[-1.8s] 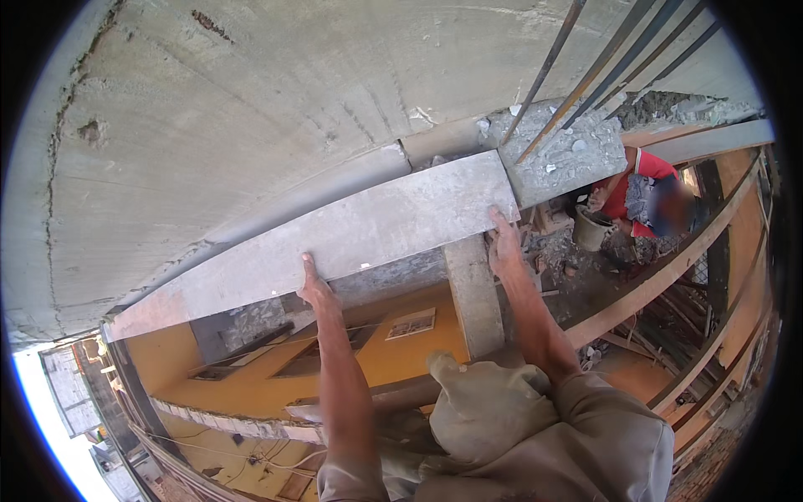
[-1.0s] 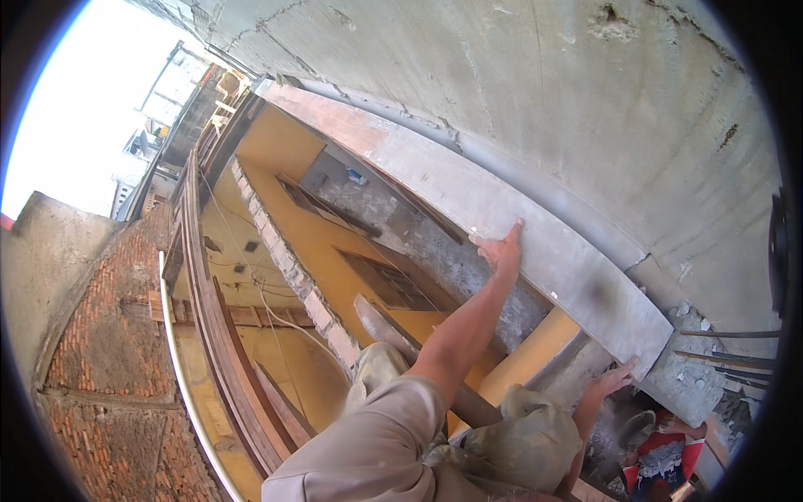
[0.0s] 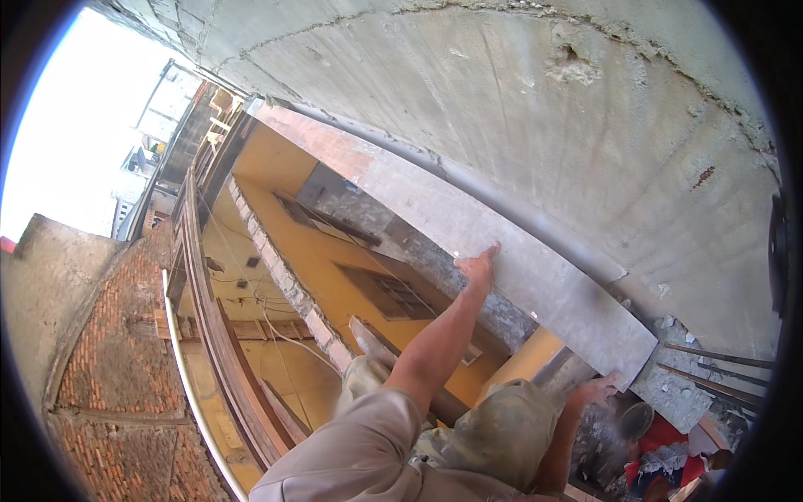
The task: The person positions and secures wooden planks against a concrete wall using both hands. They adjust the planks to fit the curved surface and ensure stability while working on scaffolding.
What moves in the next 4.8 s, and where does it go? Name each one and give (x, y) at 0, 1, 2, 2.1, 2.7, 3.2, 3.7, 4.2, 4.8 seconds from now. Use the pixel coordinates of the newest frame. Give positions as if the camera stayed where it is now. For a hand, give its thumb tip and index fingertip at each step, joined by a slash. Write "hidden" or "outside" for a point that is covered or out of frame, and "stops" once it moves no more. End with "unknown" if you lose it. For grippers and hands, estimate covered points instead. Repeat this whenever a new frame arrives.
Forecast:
long grey plank with a pinkish end: (462, 226) (492, 222) (611, 320) (609, 317) (520, 257) (532, 248) stops
right hand: (602, 376)/(619, 374) (598, 374)/(606, 385) (600, 359)/(604, 375) (602, 357)/(604, 368) (630, 372)/(618, 363) (587, 365)/(597, 367) (572, 353)/(594, 365) unknown

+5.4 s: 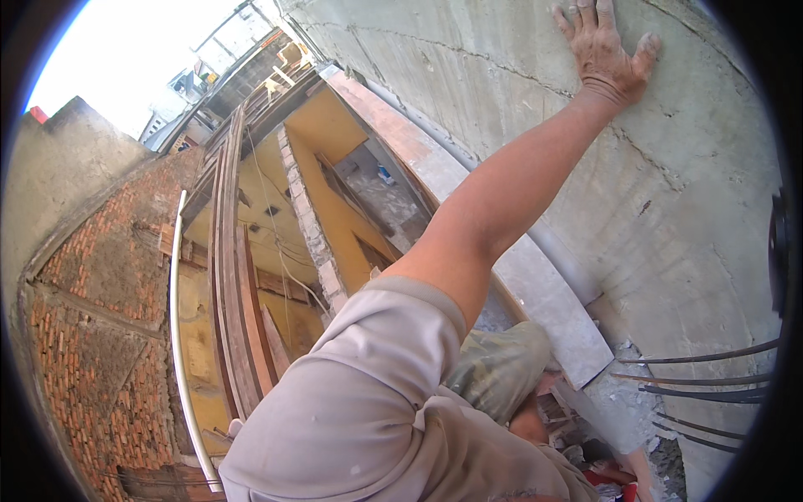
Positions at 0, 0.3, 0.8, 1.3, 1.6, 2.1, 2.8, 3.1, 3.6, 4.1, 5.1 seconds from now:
long grey plank with a pinkish end: (445, 178) (445, 178) (445, 178) (445, 178) (445, 178) (445, 178) (564, 279) (566, 277) (563, 276) (561, 275) (516, 244)
left hand: (654, 39)/outside (649, 40)/outside (624, 11)/outside (649, 21)/outside (653, 26)/outside (628, 23)/outside (580, 0)/outside outside (610, 7)/outside (646, 27)/outside (657, 33)/outside

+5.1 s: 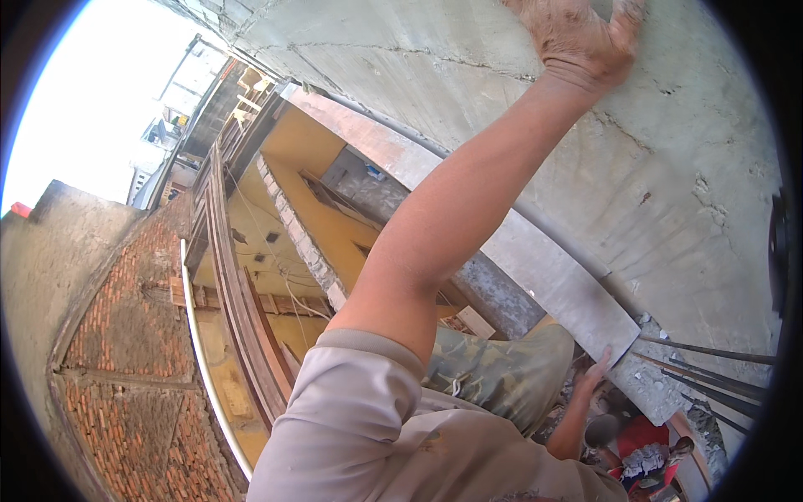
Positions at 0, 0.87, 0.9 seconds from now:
long grey plank with a pinkish end: (514, 246) (530, 252) (530, 252)
left hand: outside (644, 8)/outside (641, 8)/outside
right hand: (611, 349)/(603, 345) (565, 357)/(574, 358) (566, 352)/(577, 349)

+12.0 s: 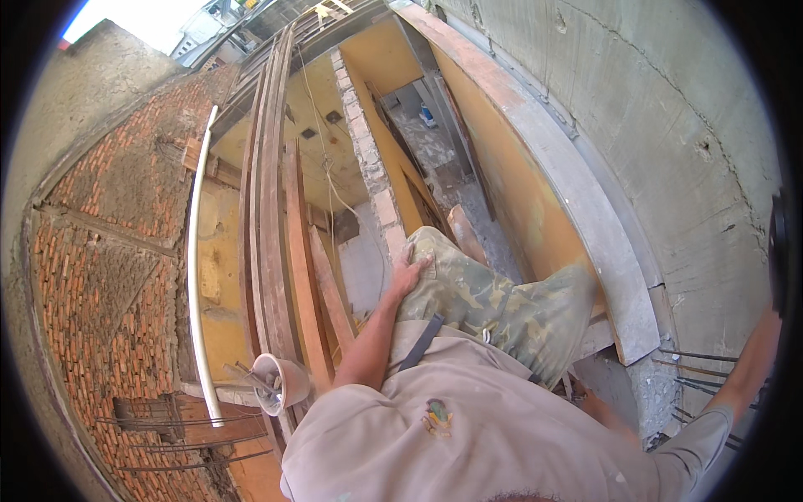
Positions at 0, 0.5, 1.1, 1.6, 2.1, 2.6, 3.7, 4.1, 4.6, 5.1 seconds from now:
left hand: (427, 261)/(406, 245) (367, 340)/(336, 333) (391, 267)/(387, 260) (331, 252)/(330, 247) (358, 228)/(357, 236) (346, 207)/(341, 214) (373, 193)/(381, 193) (341, 207)/(344, 217) (303, 273)/(306, 279) (319, 198)/(322, 206)

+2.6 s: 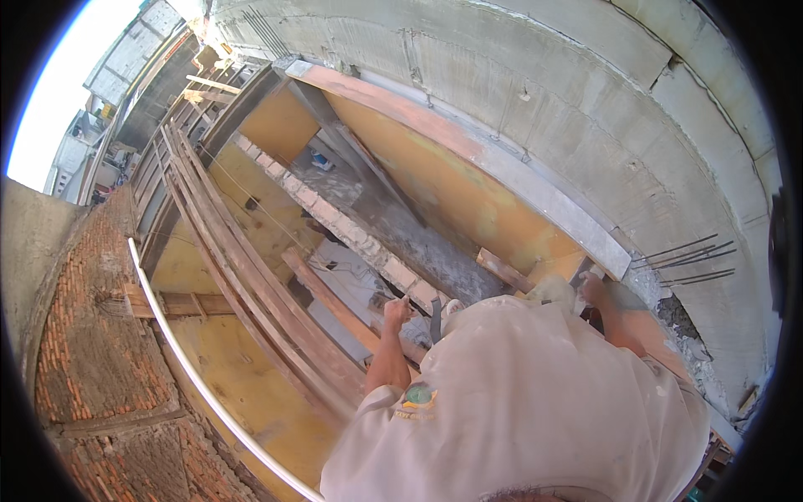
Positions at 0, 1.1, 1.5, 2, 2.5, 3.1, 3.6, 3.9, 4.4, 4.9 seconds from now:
left hand: (414, 296)/(413, 303) (437, 276)/(436, 272) (420, 299)/(417, 304) (405, 362)/(408, 365) (381, 300)/(382, 304) (456, 247)/(454, 249) (485, 270)/(483, 265) (545, 304)/(549, 290) (557, 322)/(573, 307) (557, 319)/(573, 306)
right hand: (580, 291)/(584, 283) (547, 368)/(545, 369) (568, 360)/(568, 360) (590, 284)/(591, 279) (562, 313)/(576, 307) (560, 329)/(583, 319) (573, 370)/(568, 378) (516, 382)/(515, 388) (514, 372)/(512, 381) (516, 372)/(515, 383)

